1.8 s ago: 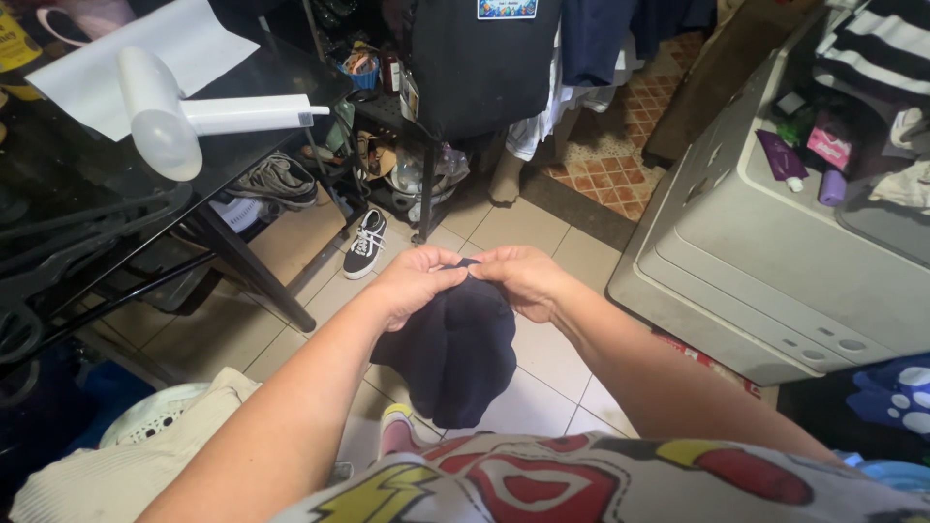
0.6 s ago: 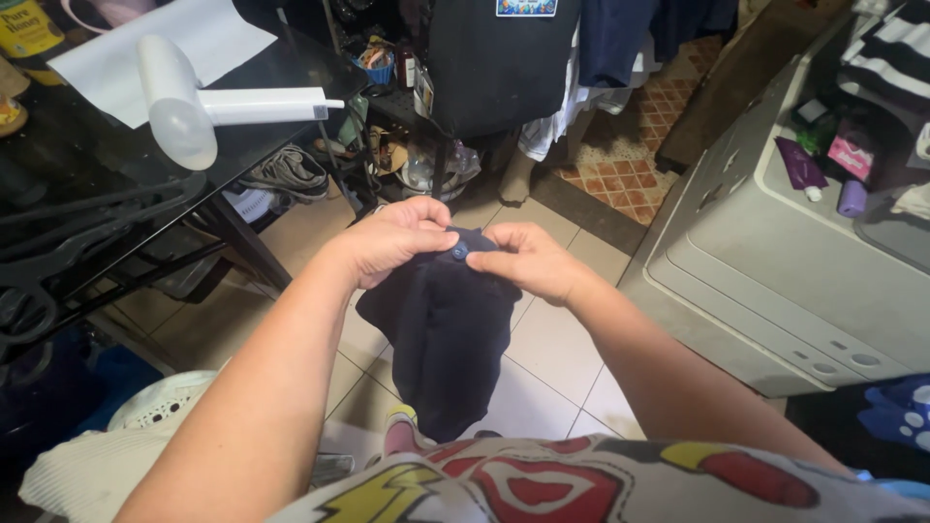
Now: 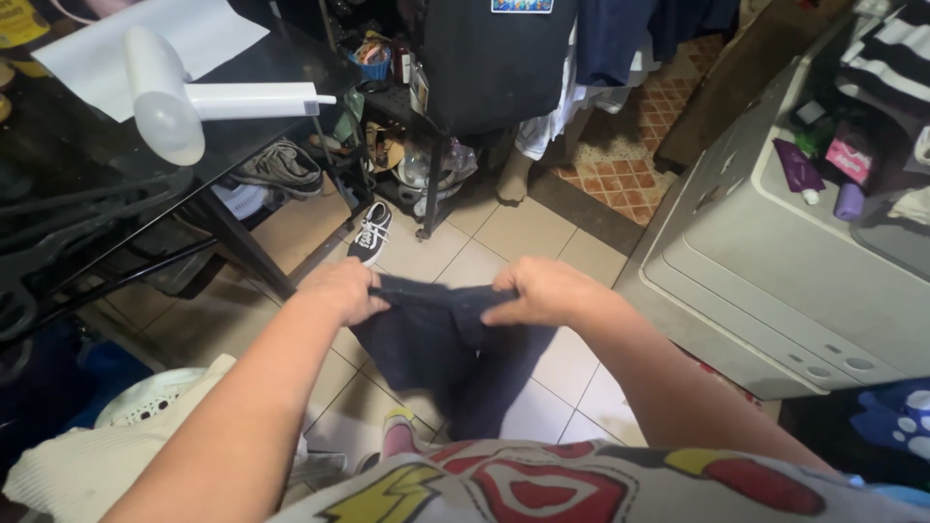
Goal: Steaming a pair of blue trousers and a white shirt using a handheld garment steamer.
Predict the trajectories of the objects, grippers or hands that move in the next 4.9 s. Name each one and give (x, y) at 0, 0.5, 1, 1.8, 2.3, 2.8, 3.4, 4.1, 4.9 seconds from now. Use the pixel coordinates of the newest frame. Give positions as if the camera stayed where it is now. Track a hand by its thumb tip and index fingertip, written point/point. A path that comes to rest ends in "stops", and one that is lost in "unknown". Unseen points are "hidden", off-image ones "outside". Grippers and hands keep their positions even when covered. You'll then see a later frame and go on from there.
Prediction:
navy blue trousers: (453, 346) (465, 313) (390, 290) (144, 337) (137, 336) (188, 303) (324, 265) (446, 292) (478, 292)
black plastic hanger: hidden hidden outside outside outside outside outside (489, 167) (517, 221)
left hand: (384, 322)/(369, 301) (414, 299)/(397, 271) (295, 261)/(279, 270) (139, 278)/(120, 288) (137, 275)/(117, 284) (174, 246)/(159, 242) (294, 186)/(271, 180) (408, 162)/(378, 168) (385, 219)/(376, 202)
right hand: (491, 323)/(507, 309) (560, 292)/(560, 254) (474, 267)/(451, 227) (107, 241)/(77, 223) (98, 221)/(69, 211) (195, 154)/(190, 137) (417, 121)/(411, 129) (529, 184)/(510, 203) (545, 218)/(551, 257)

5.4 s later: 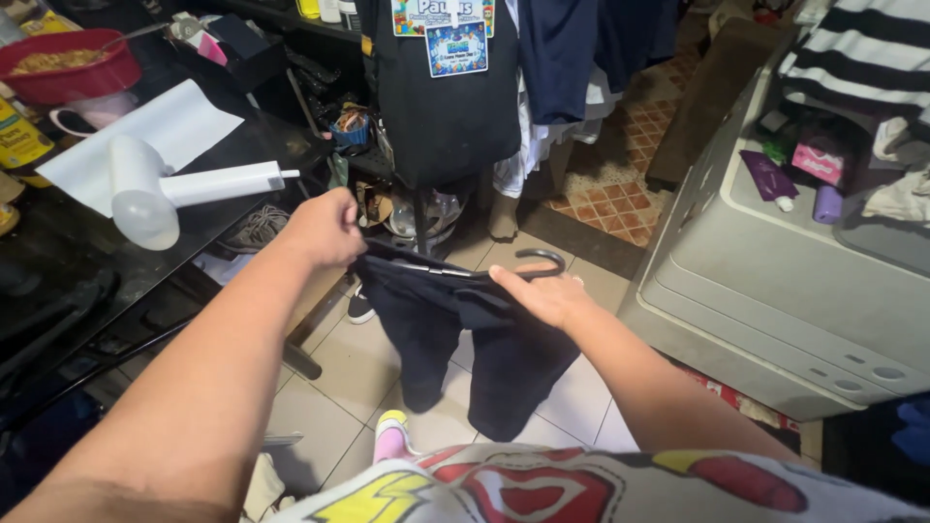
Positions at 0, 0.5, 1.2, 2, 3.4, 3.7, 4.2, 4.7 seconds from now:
navy blue trousers: (465, 327) (496, 315) (445, 274) (451, 265) (461, 28) (467, 29) (458, 38) (459, 18)
black plastic hanger: (480, 273) (474, 232) (465, 156) (440, 131) outside outside outside hidden
left hand: (359, 244)/(344, 225) (395, 226)/(379, 212) (361, 169)/(355, 172) (339, 157)/(335, 171) outside outside outside (317, 15)/(320, 3)
right hand: (494, 270)/(506, 279) (478, 227)/(496, 228) (548, 213)/(543, 207) (568, 167)/(567, 180) outside outside outside outside

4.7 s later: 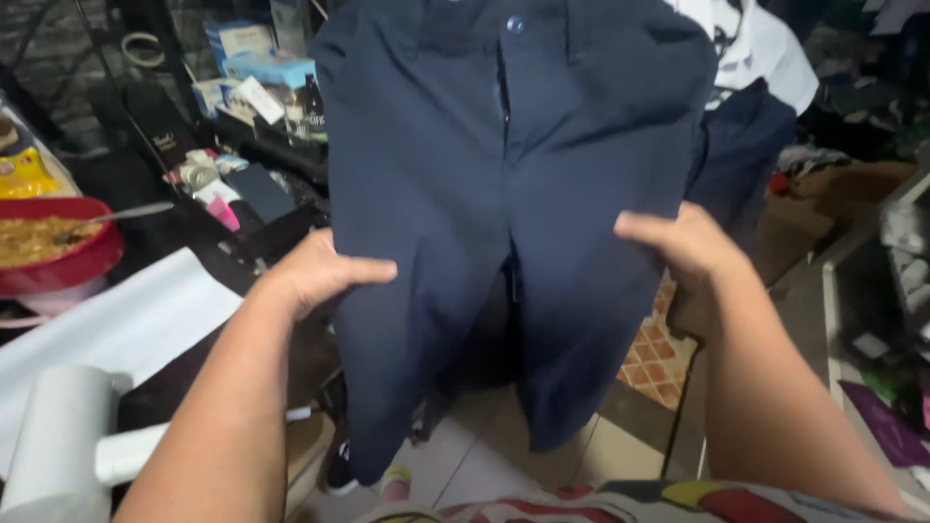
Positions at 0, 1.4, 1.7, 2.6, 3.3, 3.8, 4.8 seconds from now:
navy blue trousers: (509, 211) (458, 349) (453, 359) (424, 342) (478, 250) stops
white handheld garment steamer: (80, 450) (80, 450) (80, 450) (80, 450) (97, 475) (108, 467) (459, 419)
left hand: (388, 262)/(387, 238) outside outside outside outside outside outside
right hand: (634, 210)/(631, 208) (454, 498)/(428, 492) outside/(464, 512) outside outside/(139, 439) (141, 509)/(155, 463) (440, 478)/(466, 447)

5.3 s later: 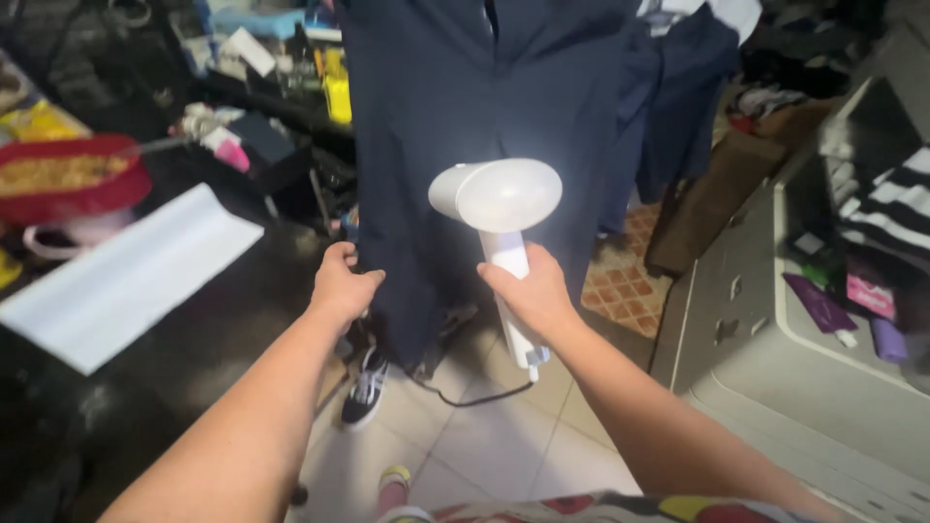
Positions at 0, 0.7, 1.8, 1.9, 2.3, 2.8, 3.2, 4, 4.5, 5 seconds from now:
navy blue trousers: (480, 131) (495, 119) (425, 169) (417, 169) (428, 174) (431, 173) (435, 214) (440, 212) (427, 206) (427, 205)
white handheld garment steamer: (500, 230) (507, 197) (456, 263) (446, 268) (448, 273) (440, 257) (422, 386) (418, 397) (459, 347) (478, 291)
left hand: (379, 275)/(350, 248) (393, 222)/(393, 215) (336, 443)/(333, 435) (330, 452)/(333, 442) (365, 512)/(375, 502) outside/(370, 520) outside outside outside outside
right hand: (485, 271)/(501, 265) (461, 217)/(473, 217) (441, 319)/(449, 312) (435, 333)/(442, 326) (427, 350)/(436, 338) (412, 342)/(426, 328) (405, 467)/(416, 440) (406, 480)/(416, 440) (442, 424)/(452, 400) (453, 368)/(469, 355)

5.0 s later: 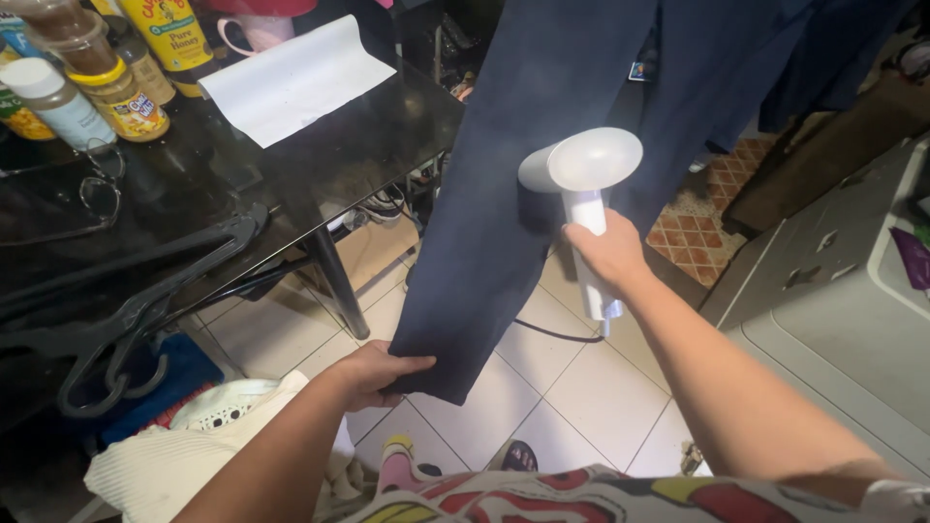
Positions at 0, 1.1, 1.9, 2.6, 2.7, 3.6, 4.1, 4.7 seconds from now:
navy blue trousers: (559, 94) (549, 107) (552, 105) (544, 117) (517, 121) (537, 122) (539, 118) (544, 112)
white handheld garment steamer: (584, 192) (517, 231) (493, 262) (467, 301) (466, 302) (496, 338) (490, 344) (505, 305)
left hand: (433, 361)/(427, 363) (410, 370)/(406, 359) (402, 366)/(405, 359) (385, 357)/(386, 350) (384, 357)/(386, 350) (382, 359)/(378, 348) (381, 355)/(380, 349) (381, 369)/(378, 360)
right hand: (565, 234)/(577, 232) (514, 273)/(522, 265) (495, 302)/(506, 289) (471, 341)/(478, 320) (471, 346)/(478, 325) (512, 384)/(511, 361) (505, 393)/(505, 370) (513, 347)/(519, 327)

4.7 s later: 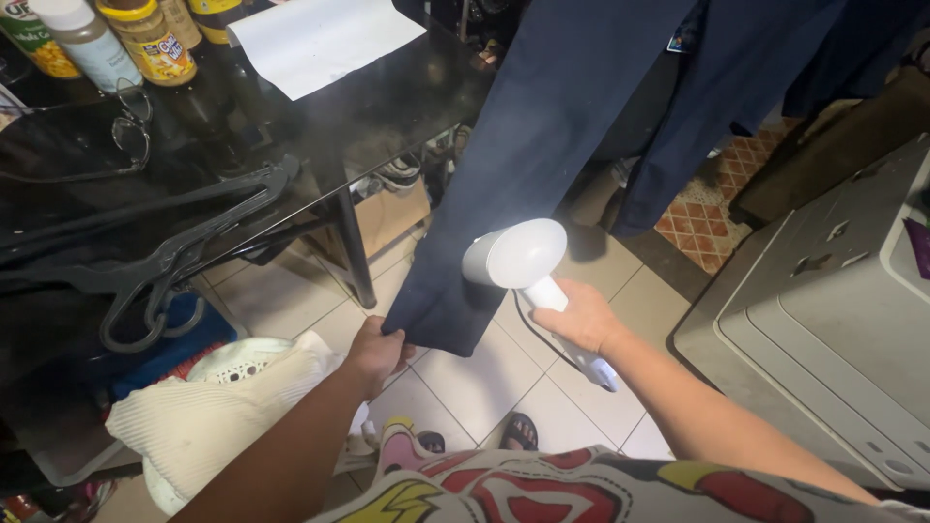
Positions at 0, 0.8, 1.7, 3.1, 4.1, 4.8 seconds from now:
navy blue trousers: (581, 80) (610, 64) (626, 10) (612, 56) (605, 69) (607, 58)
white handheld garment steamer: (529, 273) (568, 204) (592, 98) (622, 166) (549, 225) (524, 218)
left hand: (400, 331)/(396, 322) (429, 360)/(433, 344) (434, 383)/(426, 381) (426, 370)/(424, 370) (419, 370)/(418, 370) (413, 366)/(412, 366)
right hand: (537, 314)/(541, 296) (562, 244)/(572, 228) (576, 140)/(590, 131) (604, 202)/(618, 190) (553, 259)/(559, 237) (532, 254)/(536, 232)

